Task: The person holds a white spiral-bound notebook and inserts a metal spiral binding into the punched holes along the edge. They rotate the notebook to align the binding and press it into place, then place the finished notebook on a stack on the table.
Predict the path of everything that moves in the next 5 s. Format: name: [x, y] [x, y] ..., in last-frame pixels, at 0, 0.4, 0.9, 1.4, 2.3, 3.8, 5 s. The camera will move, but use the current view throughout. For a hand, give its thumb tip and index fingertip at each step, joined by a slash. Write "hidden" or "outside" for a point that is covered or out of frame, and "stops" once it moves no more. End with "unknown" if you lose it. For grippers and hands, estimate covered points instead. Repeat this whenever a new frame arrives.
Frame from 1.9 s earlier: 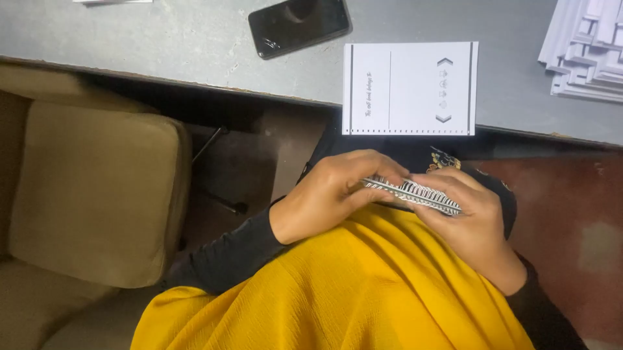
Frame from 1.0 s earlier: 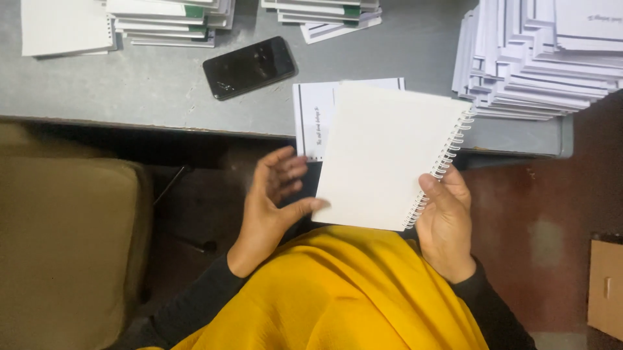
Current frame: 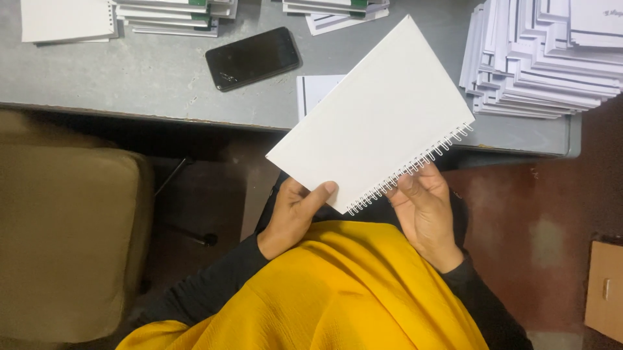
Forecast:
white notebook with punched holes: [370, 119] [371, 121] [371, 125] [371, 125] [376, 134] [381, 135] [374, 144]
white wire spiral binding: [412, 169] [410, 174] [407, 179] [403, 181] [403, 193] [411, 193] [400, 198]
left hand: [335, 178]/[333, 184] [328, 184]/[329, 188] [327, 176]/[332, 170] [316, 166]/[318, 159] [327, 177]/[333, 169] [331, 181]/[338, 171] [327, 188]/[331, 183]
right hand: [402, 177]/[404, 154] [406, 185]/[408, 165] [401, 186]/[406, 165] [395, 200]/[402, 172] [370, 204]/[394, 162] [376, 207]/[385, 173] [443, 181]/[454, 167]

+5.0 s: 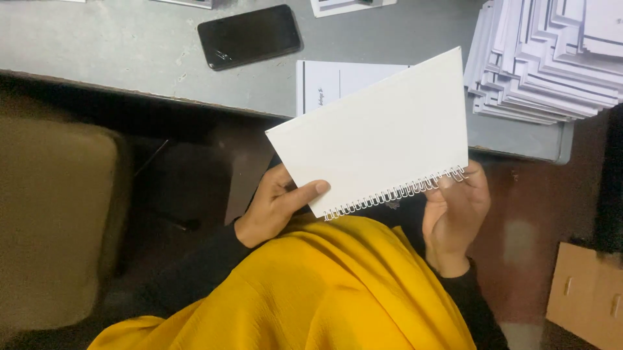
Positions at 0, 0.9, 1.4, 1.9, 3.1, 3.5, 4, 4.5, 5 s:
white notebook with punched holes: [378, 138] [377, 142] [384, 151] [381, 130] [381, 134] [384, 137] [385, 136] [384, 135] [389, 139]
white wire spiral binding: [397, 194] [394, 206] [397, 198] [404, 190] [405, 187] [407, 193] stops
left hand: [329, 182]/[334, 176] [323, 185]/[330, 172] [334, 199]/[341, 192] [328, 178]/[335, 158] [333, 185]/[337, 173] stops
right hand: [443, 180]/[454, 166] [453, 187]/[454, 180] [444, 184]/[444, 174] [421, 183]/[448, 170] [425, 173]/[445, 151] [428, 178]/[450, 144] [425, 177]/[454, 133] [425, 177]/[453, 130] [421, 194]/[454, 147]

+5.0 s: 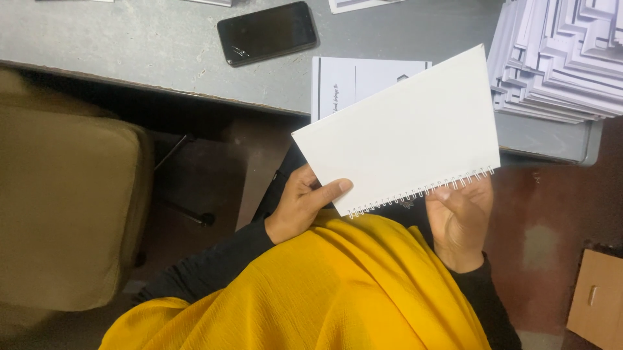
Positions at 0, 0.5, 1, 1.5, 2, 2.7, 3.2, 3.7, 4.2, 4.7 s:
white notebook with punched holes: [403, 136] [395, 133] [396, 130] [391, 126] [383, 140] [383, 160] [397, 161] [400, 161] [393, 149] [395, 156]
white wire spiral binding: [423, 194] [412, 178] [415, 183] [416, 183] [409, 184] [409, 196] [423, 198] [430, 201] [432, 197] [431, 205]
left hand: [348, 179]/[353, 171] [345, 184]/[346, 181] [343, 180]/[344, 178] [345, 176]/[344, 172] [330, 171]/[335, 155] [336, 182]/[351, 169] [344, 184]/[360, 177] [350, 184]/[361, 184] [347, 183]/[355, 176] [353, 186]/[355, 193]
right hand: [435, 192]/[470, 146] [424, 178]/[436, 160] [425, 184]/[438, 167] [427, 183]/[441, 160] [468, 173]/[491, 168] [452, 170]/[450, 183] [472, 168]/[448, 188] [420, 193]/[416, 201] [407, 214]/[402, 204] [393, 229]/[389, 223]

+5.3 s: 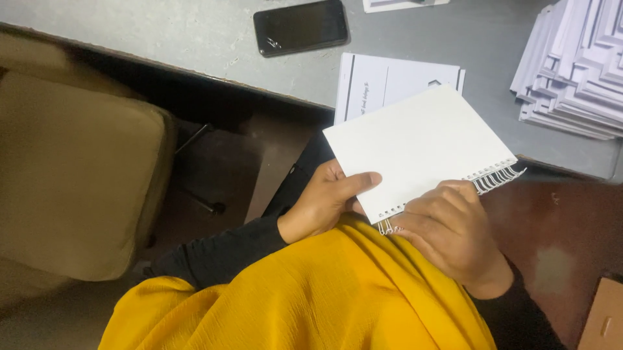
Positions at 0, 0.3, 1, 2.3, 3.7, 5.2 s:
white notebook with punched holes: [417, 148] [421, 145] [424, 113] [434, 124] [441, 175] [427, 128]
white wire spiral binding: [452, 201] [457, 203] [461, 176] [472, 196] [474, 192] [466, 180]
left hand: [375, 177]/[380, 175] [381, 180]/[379, 185] [382, 173]/[382, 161] [376, 190]/[382, 165] [386, 213]/[383, 211] [378, 189]/[373, 185]
right hand: [398, 226]/[397, 221] [400, 229]/[398, 230] [458, 196]/[452, 169] [502, 185]/[503, 166] [502, 177]/[521, 164] [489, 173]/[513, 134]

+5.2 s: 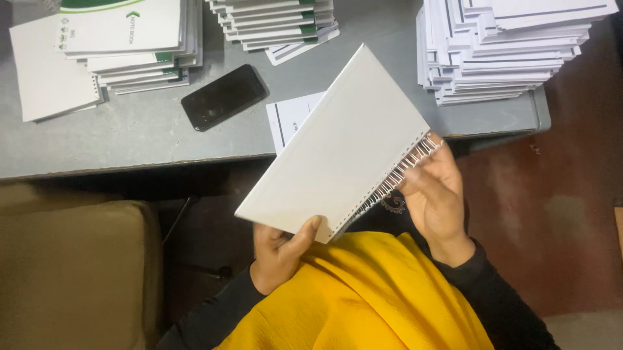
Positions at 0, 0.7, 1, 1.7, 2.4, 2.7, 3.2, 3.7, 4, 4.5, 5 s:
white notebook with punched holes: [337, 154] [334, 144] [331, 137] [325, 114] [326, 118] [324, 120] [325, 122] [326, 112] [331, 102] [336, 101] [335, 106]
white wire spiral binding: [393, 183] [406, 188] [428, 184] [411, 154] [408, 157] [403, 157] [408, 159] [412, 155] [419, 144] [418, 132] [415, 132]
left hand: [314, 219]/[311, 217] [310, 215]/[305, 206] [293, 190]/[295, 180] [286, 138]/[267, 132] [276, 144]/[263, 118] [279, 147]/[260, 120] [278, 149]/[259, 120] [275, 145]/[263, 128] [279, 138]/[263, 123] [271, 130]/[267, 126] [271, 133]/[268, 130]
right hand: [407, 171]/[415, 131] [420, 161]/[413, 149] [428, 144]/[421, 138] [386, 131]/[389, 123] [382, 141]/[389, 132] [378, 143]/[385, 131] [380, 145]/[386, 135] [389, 138]/[394, 124] [394, 120]/[395, 113] [390, 108]/[397, 106] [390, 107]/[394, 106]

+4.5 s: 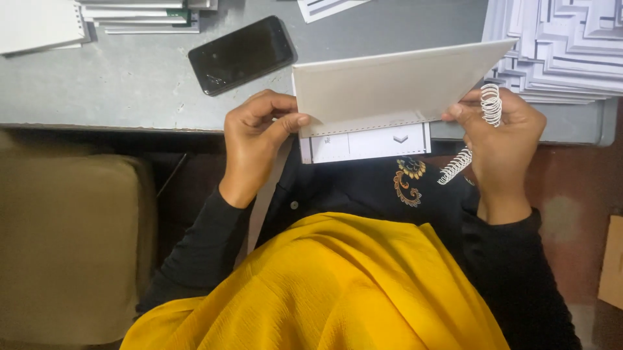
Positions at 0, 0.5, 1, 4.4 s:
white notebook with punched holes: [391, 89] [387, 95] [385, 91] [420, 249]
left hand: [308, 117]/[303, 111] [306, 119]/[302, 115] [305, 117]/[302, 113] [314, 256]/[322, 241]

